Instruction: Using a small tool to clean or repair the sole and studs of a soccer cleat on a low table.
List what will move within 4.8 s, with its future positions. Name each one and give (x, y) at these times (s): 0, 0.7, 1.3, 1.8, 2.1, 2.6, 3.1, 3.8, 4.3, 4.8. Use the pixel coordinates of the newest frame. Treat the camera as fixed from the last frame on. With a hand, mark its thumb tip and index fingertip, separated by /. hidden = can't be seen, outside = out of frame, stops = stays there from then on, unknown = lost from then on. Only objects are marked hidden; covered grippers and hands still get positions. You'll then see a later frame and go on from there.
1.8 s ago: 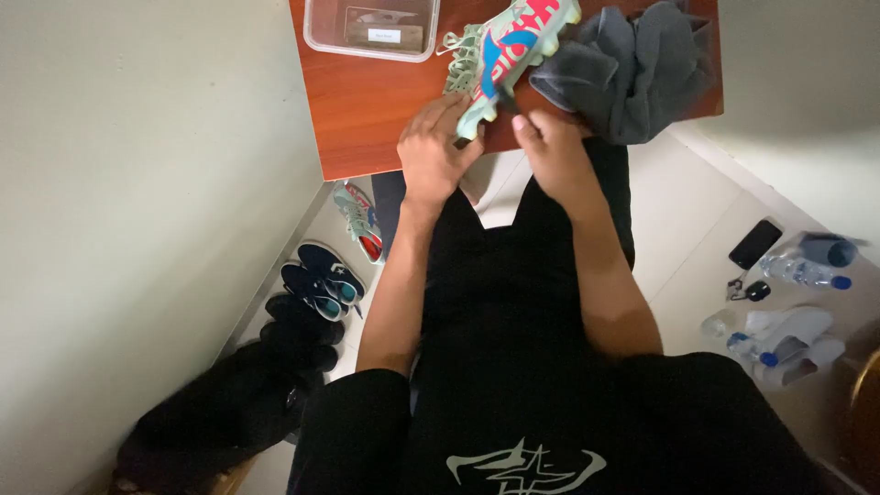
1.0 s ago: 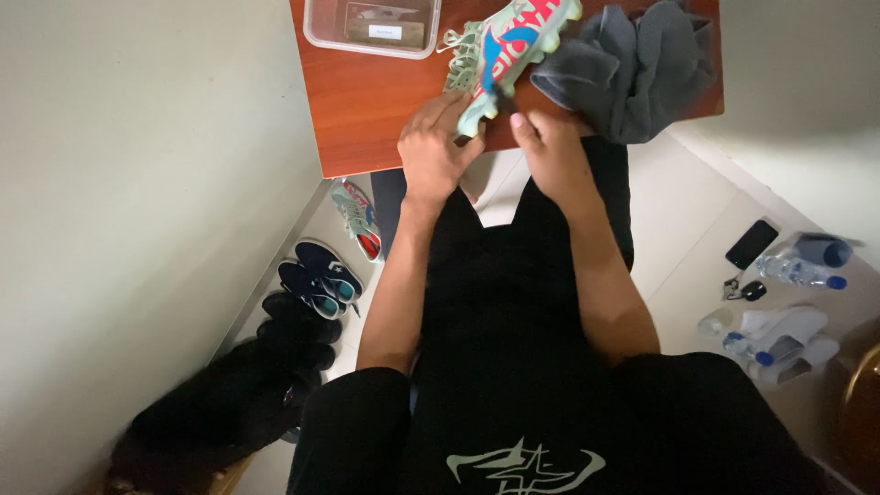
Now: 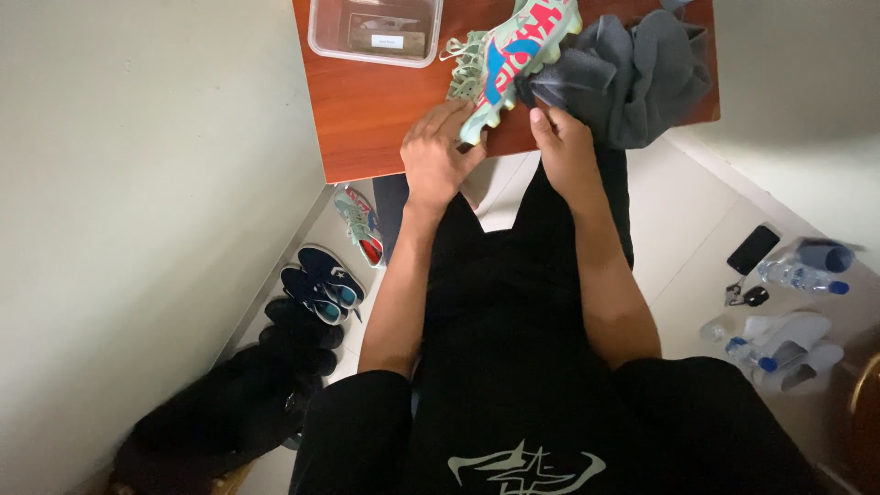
small black brush: (528, 96) (501, 116) (510, 108) (483, 135) (501, 118) (524, 96) (481, 136) (517, 103) (509, 110) (476, 141)
right hand: (535, 107)/(541, 146) (507, 124)/(528, 161) (516, 120)/(532, 153) (490, 143)/(522, 175) (507, 120)/(532, 158) (533, 106)/(538, 140) (490, 145)/(519, 171) (528, 111)/(535, 147) (511, 122)/(533, 157) (483, 149)/(517, 182)

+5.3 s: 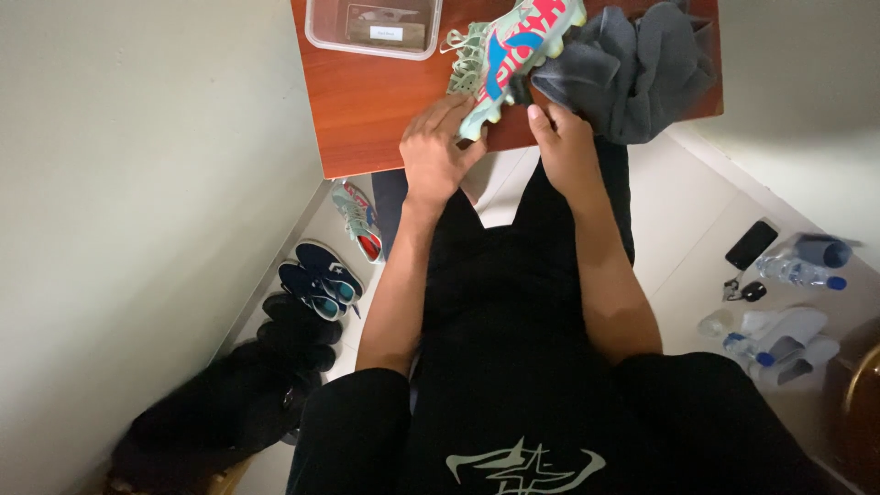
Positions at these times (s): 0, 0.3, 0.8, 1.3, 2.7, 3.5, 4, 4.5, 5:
small black brush: (523, 95) (513, 98) (472, 137) (521, 96) (522, 91) (471, 133) (508, 105) (507, 101) (475, 135)
right hand: (530, 104)/(544, 143) (517, 111)/(536, 147) (481, 147)/(514, 174) (530, 113)/(543, 139) (531, 108)/(537, 133) (483, 147)/(503, 165) (521, 114)/(527, 142) (518, 117)/(530, 143) (490, 148)/(504, 165)

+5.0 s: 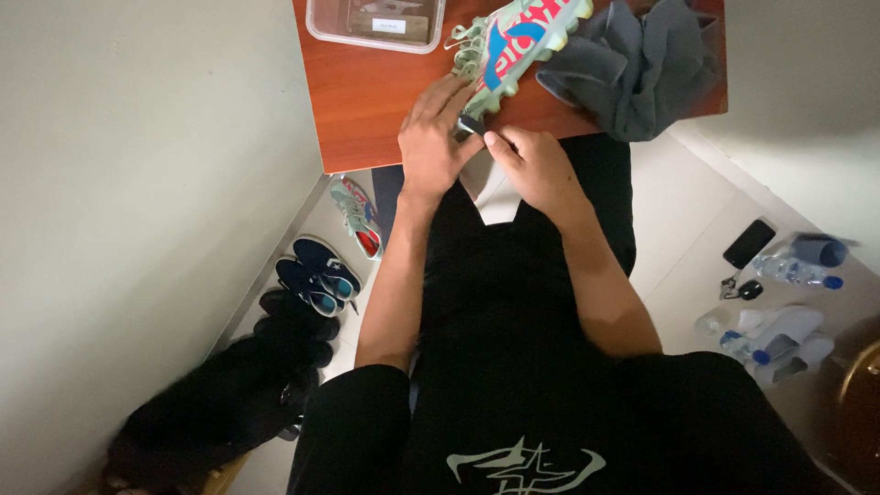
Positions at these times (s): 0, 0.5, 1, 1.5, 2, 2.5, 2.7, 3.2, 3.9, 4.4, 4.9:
small black brush: (476, 128) (495, 109) (509, 95) (478, 124) (517, 92) (503, 98) (489, 114) (482, 126) (537, 77) (507, 102) (497, 112)
right hand: (491, 141)/(505, 159) (511, 118)/(528, 147) (518, 112)/(531, 139) (489, 138)/(508, 161) (531, 100)/(532, 130) (514, 115)/(530, 142) (499, 126)/(521, 153) (493, 137)/(497, 153) (545, 92)/(549, 118) (519, 114)/(526, 141) (505, 126)/(521, 148)

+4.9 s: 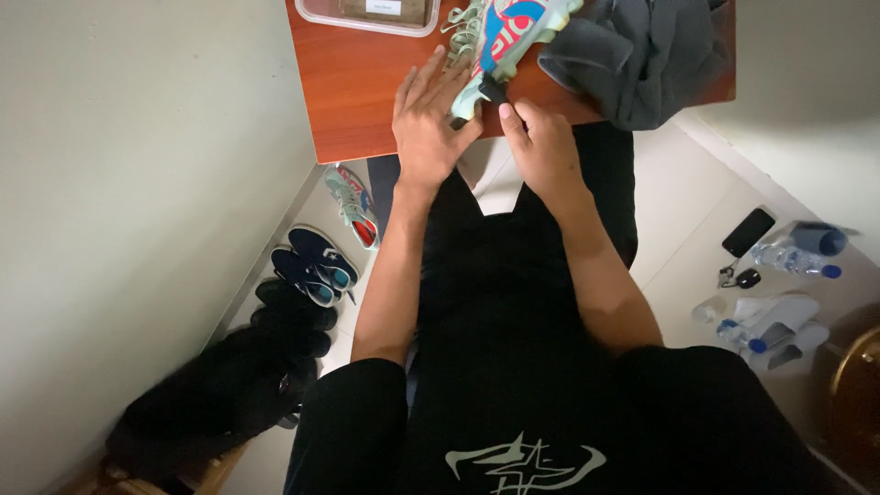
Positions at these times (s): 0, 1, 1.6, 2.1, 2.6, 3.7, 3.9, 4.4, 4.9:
small black brush: (496, 96) (494, 96) (518, 69) (510, 78) (473, 114) (531, 67) (507, 84) (472, 117) (518, 79)
left hand: (478, 106)/(471, 72) (482, 111)/(475, 73) (481, 108)/(473, 72) (483, 110)/(476, 74) (483, 118)/(472, 70) (481, 115)/(476, 76) (483, 111)/(476, 75) (496, 118)/(475, 75) (481, 115)/(476, 76)
right hand: (505, 111)/(521, 134) (508, 105)/(521, 137) (533, 78)/(535, 109) (521, 91)/(533, 124) (485, 125)/(506, 150) (540, 83)/(545, 108) (518, 97)/(528, 127) (483, 129)/(510, 152) (529, 89)/(545, 123)

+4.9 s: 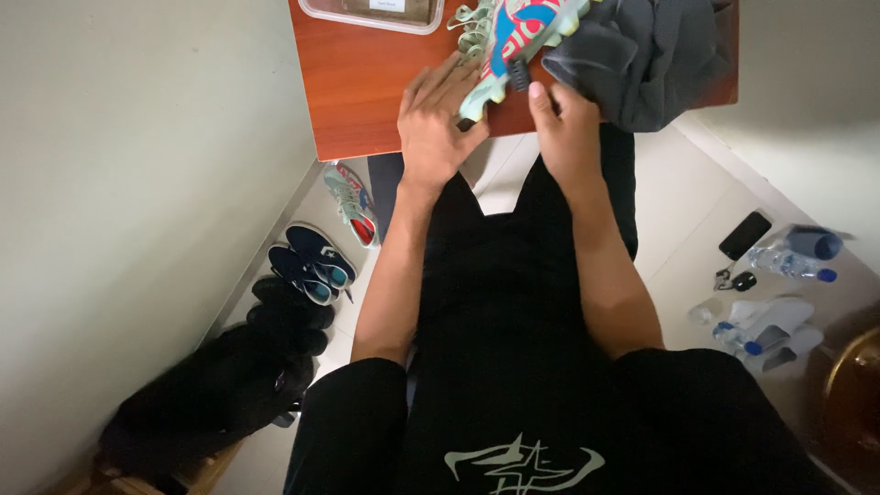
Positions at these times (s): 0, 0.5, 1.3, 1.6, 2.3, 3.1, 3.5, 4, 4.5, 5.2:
small black brush: (523, 78) (515, 83) (504, 95) (537, 67) (480, 113) (530, 73) (511, 88) (470, 126) (502, 97) (510, 88)
right hand: (534, 89)/(549, 123) (522, 97)/(533, 126) (519, 104)/(531, 134) (549, 80)/(548, 111) (490, 125)/(510, 148) (544, 82)/(541, 109) (520, 102)/(536, 129) (483, 138)/(502, 156) (515, 101)/(531, 133) (518, 103)/(538, 134)

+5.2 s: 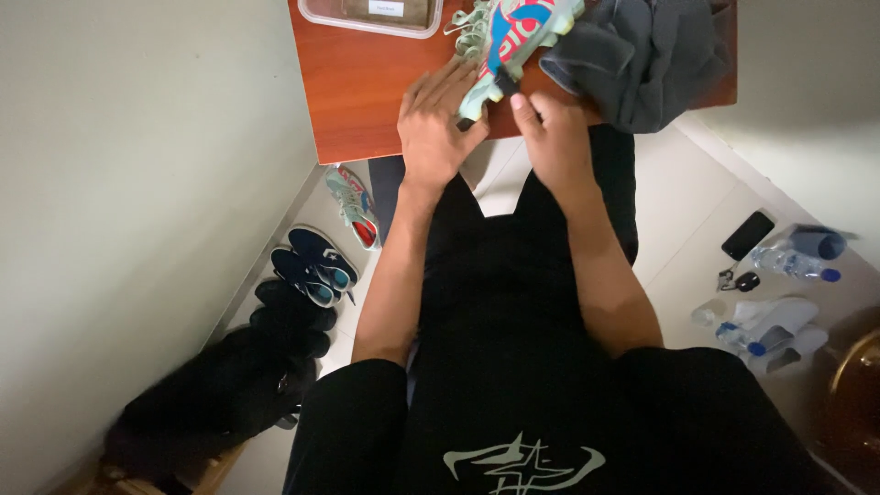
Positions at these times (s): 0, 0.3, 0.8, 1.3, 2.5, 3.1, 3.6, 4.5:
mint, pink and blue soccer cleat: (516, 29) (524, 28) (524, 27) (532, 23) (537, 5) outside (536, 1) (538, 12)
small black brush: (509, 87) (469, 123) (545, 60) (471, 123) (538, 51) (479, 112) (541, 49) (551, 41)
left hand: (484, 111)/(477, 73) (487, 115)/(480, 75) (495, 109)/(483, 73) (499, 111)/(485, 74) (501, 92)/(487, 57) (508, 98)/(485, 57) (500, 91)/(487, 56) (503, 92)/(488, 59)
right hand: (517, 102)/(537, 132) (479, 134)/(503, 155) (550, 72)/(563, 116) (483, 126)/(514, 157) (551, 53)/(549, 94) (486, 120)/(516, 150) (543, 61)/(559, 99) (554, 52)/(573, 95)

